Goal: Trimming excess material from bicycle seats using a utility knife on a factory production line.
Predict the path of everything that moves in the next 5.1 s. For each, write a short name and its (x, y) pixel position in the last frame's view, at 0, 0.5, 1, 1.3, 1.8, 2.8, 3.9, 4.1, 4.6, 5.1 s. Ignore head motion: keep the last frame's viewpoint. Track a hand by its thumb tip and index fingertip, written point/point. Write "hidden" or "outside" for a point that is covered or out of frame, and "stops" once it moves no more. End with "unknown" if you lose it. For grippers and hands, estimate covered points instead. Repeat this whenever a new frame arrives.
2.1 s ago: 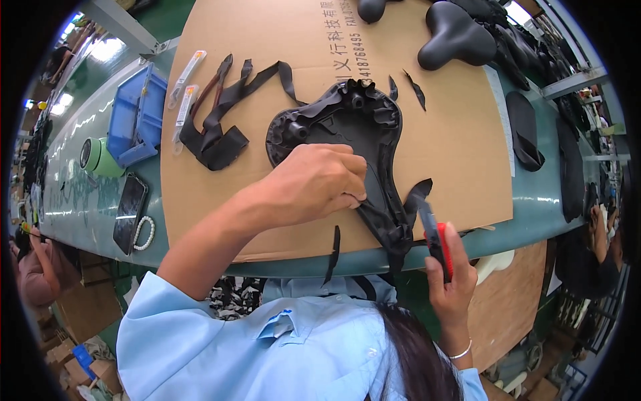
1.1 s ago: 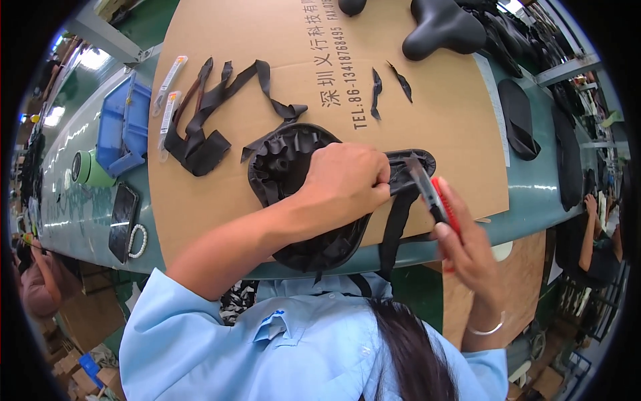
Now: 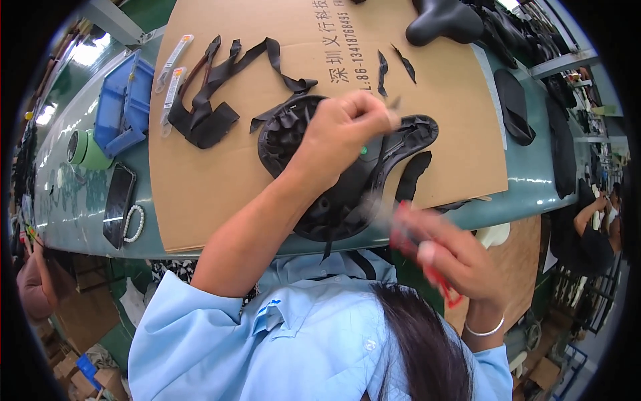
red utility knife: (413, 244) (427, 164) (426, 157) (433, 169) (427, 210) (409, 127) (394, 179) (438, 143) (412, 140) (426, 221)
black bicycle seat: (346, 168) (354, 150) (354, 143) (354, 145) (370, 130) (341, 84) (330, 83) (345, 123) (330, 156) (356, 186)
black cover trim strip: hidden hidden hidden hidden (387, 162) (400, 62) (362, 48) (353, 78) (351, 58) (328, 41)
left hand: (397, 115)/(386, 124) (295, 135)/(290, 111) (394, 156)/(375, 164) (391, 163)/(378, 174) (372, 141)/(369, 159) (413, 47)/(391, 61) (356, 14)/(342, 27) (325, 53)/(314, 75) (364, 54)/(343, 77) outside
right hand: (423, 256)/(405, 216) (410, 173)/(417, 156) (423, 175)/(429, 147) (433, 192)/(421, 153) (424, 227)/(435, 186) (405, 137)/(408, 104) (390, 194)/(405, 153) (441, 158)/(438, 121) (418, 158)/(398, 117) (420, 238)/(433, 193)

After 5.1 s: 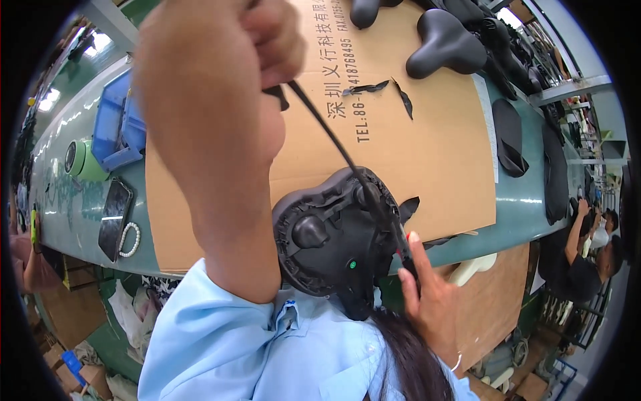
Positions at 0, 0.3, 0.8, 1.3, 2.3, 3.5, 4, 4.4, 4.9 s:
red utility knife: (407, 261) (424, 242) (501, 167) (442, 207) (422, 212) (401, 221) (409, 258) (407, 291) (422, 244)
black bicycle seat: (339, 241) (328, 247) outside outside hidden hidden hidden hidden hidden
black bicycle seat: (367, 9) (367, 9) (367, 9) outside (342, 171) (338, 171) (340, 172) (346, 168) (345, 166)
black cover trim strip: (316, 115) (272, 80) (297, 110) stops
left hand: outside/(202, 25) (292, 103)/(255, 72) (193, 3)/(211, 9) (365, 10)/outside (376, 193)/(357, 193) (365, 199)/(356, 200) (376, 208)/(367, 208) (380, 211)/(379, 208) (364, 202)/(362, 194)
right hand: (401, 275)/(415, 235) (383, 259)/(419, 225) (487, 169)/(496, 154) (429, 208)/(439, 196) (408, 227)/(417, 212) (401, 238)/(405, 200) (412, 278)/(412, 244) (414, 306)/(423, 277) (423, 258)/(432, 232)

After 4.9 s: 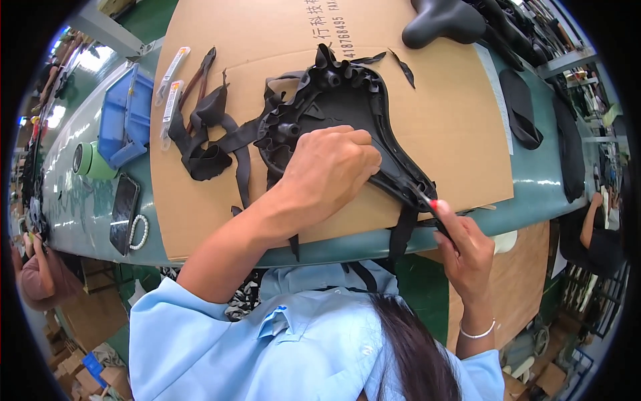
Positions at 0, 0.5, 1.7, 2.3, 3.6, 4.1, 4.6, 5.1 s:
red utility knife: (437, 215) (466, 198) (383, 263) (391, 106) (402, 191) (418, 166) (397, 158) (391, 169)
black bicycle seat: (346, 130) (342, 128) (351, 150) (321, 173) (302, 170) (299, 154) (301, 162) (303, 149)
black cover trim strip: hidden hidden hidden hidden hidden (367, 119) (362, 98) (356, 80)
left hand: (371, 170)/(368, 163) (365, 163)/(364, 158) (404, 113)/(399, 112) (287, 149)/(271, 149) (353, 178)/(346, 195) (363, 121)/(356, 131) (348, 66)/(332, 74) (362, 56)/(352, 76)
right hand: (440, 231)/(445, 198) (476, 210)/(448, 189) (390, 280)/(367, 236) (385, 122)/(385, 104) (417, 215)/(400, 169) (419, 186)/(410, 142) (404, 181)/(401, 134) (388, 189)/(396, 142)

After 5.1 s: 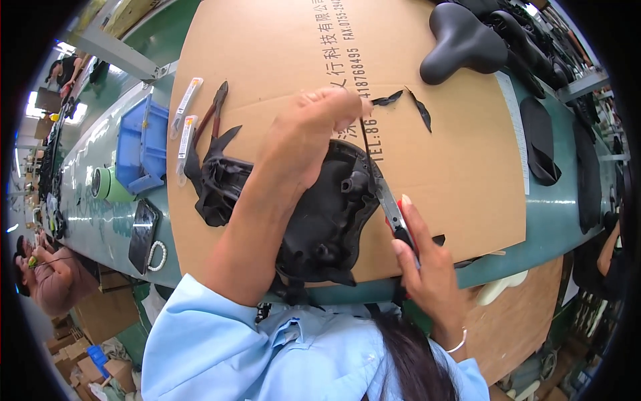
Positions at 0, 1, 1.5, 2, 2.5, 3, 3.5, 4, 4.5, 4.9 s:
red utility knife: (399, 226) (397, 271) (422, 231) (422, 290) (437, 207) (458, 62) (395, 237) (441, 254) (397, 270) (427, 291)
black bicycle seat: (311, 209) (313, 183) (321, 279) (351, 268) (336, 253) (162, 20) (162, 20) hidden hidden hidden
black bicycle seat: (464, 43) (464, 43) (464, 43) (464, 43) (464, 43) (471, 42) (352, 157) (347, 209) (339, 208) (342, 214)
black cover trim strip: (366, 138) (357, 143) (359, 187) (356, 165) (325, 148) hidden hidden hidden hidden hidden
left hand: (372, 112)/(361, 135) (345, 109)/(344, 102) (347, 158)/(358, 186) outside/(262, 37) (337, 214)/(325, 183) (320, 98)/(319, 112) (297, 121)/(311, 108) (393, 227)/(375, 222) (367, 229)/(358, 231) (387, 210)/(381, 210)
right hand: (394, 244)/(406, 198) (390, 277)/(405, 237) (437, 251)/(415, 212) (413, 309)/(432, 269) (394, 232)/(431, 188) (441, 52)/(445, 45) (408, 251)/(409, 225) (431, 269)/(446, 239) (404, 287)/(406, 250) (427, 310)/(427, 274)

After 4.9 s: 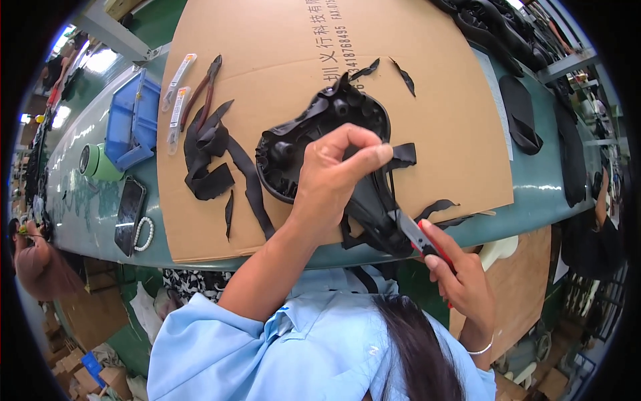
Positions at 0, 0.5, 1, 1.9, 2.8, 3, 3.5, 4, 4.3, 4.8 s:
red utility knife: (426, 246) (450, 241) (410, 250) (423, 212) (405, 149) (390, 118) (407, 185) (396, 185) (406, 233) (398, 150)
black bicycle seat: (339, 160) (344, 156) (333, 154) (353, 140) (333, 163) (314, 161) (304, 170) (304, 169) (307, 164) (298, 143)
left hand: (382, 153)/(377, 153) (362, 222)/(366, 209) (353, 191)/(350, 184) (392, 145)/(383, 143) (284, 118)/(283, 125) (331, 167)/(314, 169) (366, 172)/(359, 178) (358, 178)/(354, 184) (341, 163)/(344, 171) (360, 54)/(360, 67)
right hand: (427, 266)/(424, 229) (442, 254)/(460, 222) (417, 269)/(396, 232) (429, 212)/(422, 181) (388, 159)/(393, 145) (385, 138)/(389, 121) (417, 205)/(416, 163) (415, 208)/(402, 163) (404, 246)/(415, 205) (401, 168)/(399, 127)

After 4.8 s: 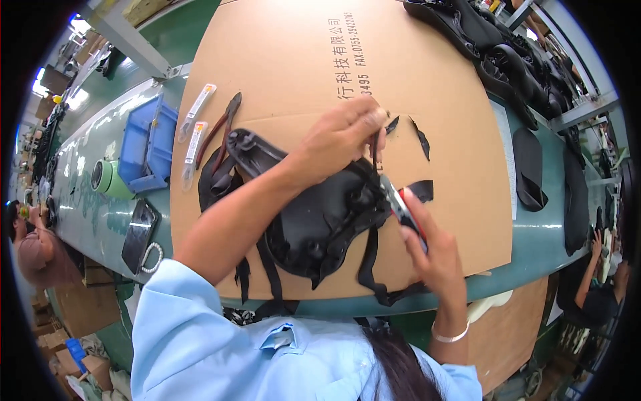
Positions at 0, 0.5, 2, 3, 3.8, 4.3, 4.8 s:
red utility knife: (406, 216) (416, 206) (401, 244) (414, 247) (411, 307) (439, 281) (403, 278)
black bicycle seat: (312, 209) (312, 207) (307, 187) (316, 283) (335, 275) (336, 274) (333, 282)
black cover trim strip: (376, 145) hidden (376, 181) (329, 159) (296, 194) (305, 200) (304, 206)
left hand: (382, 119)/(380, 132) (383, 172)/(364, 172) (380, 168)/(363, 164) (334, 150)/(347, 179) (230, 160)/(239, 145) (387, 260)/(374, 236) (374, 247)/(370, 244)
right hand: (406, 232)/(410, 194) (410, 221)/(411, 180) (401, 247)/(409, 213) (427, 265)/(411, 231) (407, 326)/(430, 291) (432, 297)/(442, 276) (405, 303)/(410, 263)

